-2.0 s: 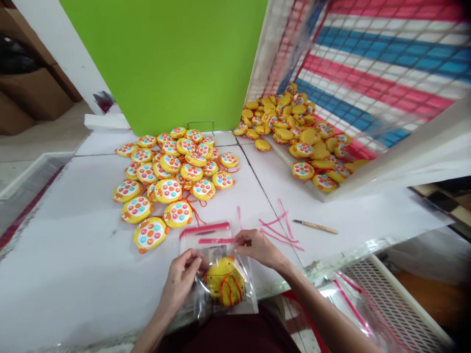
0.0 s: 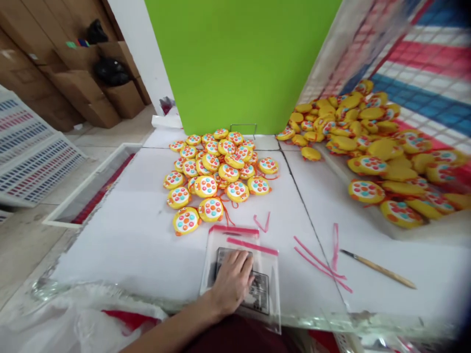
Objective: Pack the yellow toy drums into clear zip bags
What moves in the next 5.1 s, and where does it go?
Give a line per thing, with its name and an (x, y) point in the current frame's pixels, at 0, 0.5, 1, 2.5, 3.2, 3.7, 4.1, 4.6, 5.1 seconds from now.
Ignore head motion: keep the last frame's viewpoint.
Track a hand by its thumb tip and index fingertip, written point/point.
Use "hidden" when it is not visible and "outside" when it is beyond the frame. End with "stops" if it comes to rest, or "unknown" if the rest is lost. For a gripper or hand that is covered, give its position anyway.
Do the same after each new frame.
yellow toy drum: (258, 185) (258, 185) (258, 185) (257, 183) (258, 238) (276, 212) (247, 220) (258, 236) (255, 260)
clear plastic bag: (243, 283) (243, 283) (243, 283) (243, 283) (243, 283) (243, 283) (243, 283) (235, 293) (235, 292)
left hand: (252, 276)/(255, 260) (255, 269)/(253, 266) (238, 263)/(241, 267) (235, 262)/(244, 258) (234, 258)/(236, 239) (235, 259)/(242, 245) (236, 259)/(243, 252) (234, 258)/(238, 248) (234, 257)/(240, 259)

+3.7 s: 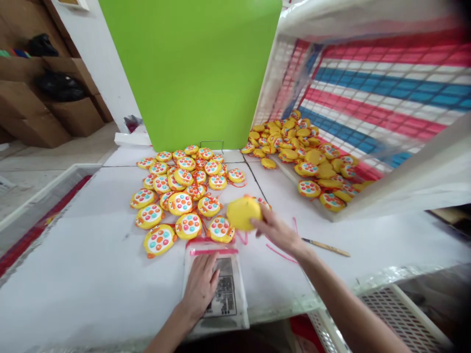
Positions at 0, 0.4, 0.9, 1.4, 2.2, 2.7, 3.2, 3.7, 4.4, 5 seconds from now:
yellow toy drum: (244, 213) (221, 226) (232, 241) (231, 264) (217, 261) (218, 268) (221, 309) (221, 305) (222, 301) (223, 301)
clear plastic bag: (215, 289) (215, 289) (215, 300) (215, 299) (210, 313) (213, 310) (218, 312) (221, 308) stops
left hand: (214, 269)/(220, 253) (215, 269)/(221, 260) (213, 268)/(216, 257) (213, 267)/(219, 269) (190, 265)/(193, 263) (200, 260)/(201, 264) (205, 265)/(207, 268) (204, 269)/(208, 272) (201, 270)/(201, 273) (197, 274)/(192, 282)
right hand: (250, 220)/(246, 209) (228, 227)/(226, 220) (237, 243)/(235, 232) (240, 264)/(231, 255) (228, 260)/(224, 241) (227, 255)/(219, 244) (209, 265)/(209, 267) (244, 251)/(242, 255) (236, 261)/(235, 261) (246, 260)/(238, 266)

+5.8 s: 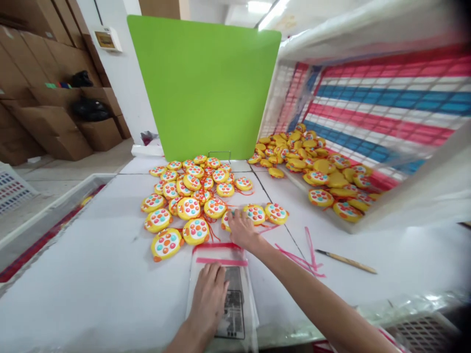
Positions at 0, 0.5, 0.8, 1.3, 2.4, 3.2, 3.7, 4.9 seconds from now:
yellow toy drum: (231, 222) (230, 244) (236, 263) (236, 279) (251, 287) (232, 266) (233, 308) (228, 304)
clear plastic bag: (222, 306) (222, 306) (222, 306) (222, 306) (222, 307) (223, 317) (230, 309) (225, 304)
left hand: (224, 279)/(229, 269) (221, 276)/(227, 275) (221, 278)/(218, 264) (225, 286)/(233, 270) (217, 280)/(224, 268) (206, 273)/(208, 272) (211, 263)/(212, 270) (206, 266)/(211, 265)
right hand: (236, 230)/(228, 213) (234, 253)/(230, 237) (240, 275)/(237, 253) (236, 287)/(234, 274) (259, 284)/(254, 275) (242, 266)/(236, 250) (235, 274)/(233, 280) (323, 263)/(325, 267)

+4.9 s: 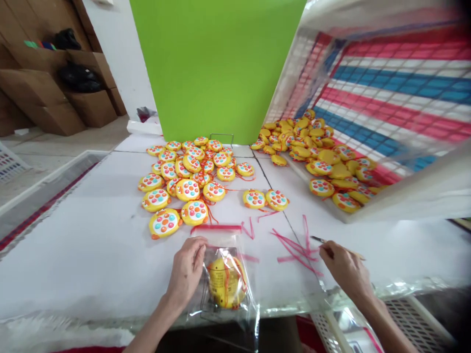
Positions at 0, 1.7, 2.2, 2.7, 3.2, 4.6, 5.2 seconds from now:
yellow toy drum: (227, 281) (28, 187) hidden hidden hidden hidden hidden
clear plastic bag: (223, 281) (30, 187) hidden hidden hidden hidden hidden
yellow toy drum: (254, 198) (254, 198) (252, 195) (238, 219) (239, 241) (232, 248) (212, 238)
clear plastic bag: hidden (209, 267) (200, 280) (205, 277) (216, 269) (209, 272) (209, 272)
left hand: (205, 246)/(210, 245) (164, 240)/(166, 228) (216, 246)/(223, 238) (212, 253)/(219, 255) (223, 254)/(225, 240) (218, 240)/(218, 234) (212, 241)/(204, 225)
right hand: (318, 249)/(320, 253) (231, 232)/(229, 236) (258, 205)/(248, 191) (243, 229)/(235, 209) (248, 249)/(239, 228) (236, 258)/(225, 244) (335, 248)/(333, 245)

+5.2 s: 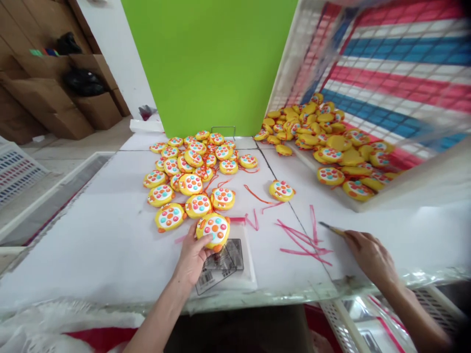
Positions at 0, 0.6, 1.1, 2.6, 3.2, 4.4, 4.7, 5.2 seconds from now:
yellow toy drum: (213, 230) (213, 228) (212, 227) (211, 226) (213, 227) (234, 231) (240, 232) (243, 230)
clear plastic bag: (211, 264) (211, 264) (211, 264) (211, 264) (211, 264) (218, 260) (220, 259) (221, 265)
wooden-handled craft knife: (344, 233) (254, 253) (247, 257) (245, 257) (251, 254) (363, 237) stops
left hand: (214, 233)/(206, 218) (211, 230)/(206, 222) (212, 231)/(207, 222) (212, 231)/(207, 223) (214, 233)/(208, 222) (220, 254)/(224, 242) (223, 256)/(227, 257) (220, 247)/(226, 248)
right hand: (344, 237)/(342, 235) (244, 247)/(237, 241) (227, 245)/(224, 248) (227, 244)/(223, 248) (233, 241)/(229, 242) (238, 243)/(237, 225) (242, 240)/(241, 227) (247, 231)/(244, 223)

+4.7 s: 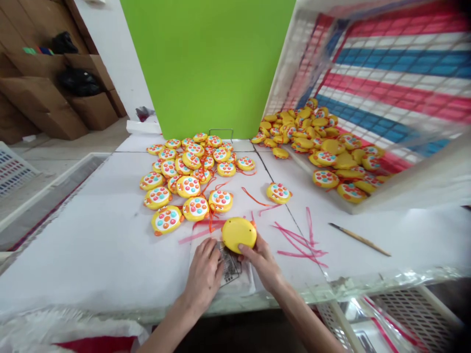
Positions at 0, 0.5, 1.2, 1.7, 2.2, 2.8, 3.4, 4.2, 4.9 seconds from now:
yellow toy drum: (239, 235) (243, 233) (237, 234) (230, 240) (229, 285) (227, 284) (229, 280) (229, 277) hidden
clear plastic bag: (219, 263) (220, 269) (225, 280) (219, 278) (225, 281) (225, 283) (228, 276) (227, 277) hidden
left hand: (222, 259)/(226, 260) (219, 250)/(224, 251) (224, 253)/(227, 257) (192, 239)/(194, 238) (211, 236)/(214, 242) (215, 244)/(221, 253) (210, 246)/(210, 249) (203, 246)/(203, 252) unknown
right hand: (240, 243)/(240, 230) (246, 234)/(243, 226) (244, 235)/(242, 220) (238, 240)/(234, 224) (231, 247)/(233, 256) (217, 242)/(215, 247) (305, 242)/(301, 245) (254, 251)/(246, 255) (273, 190)/(272, 181)

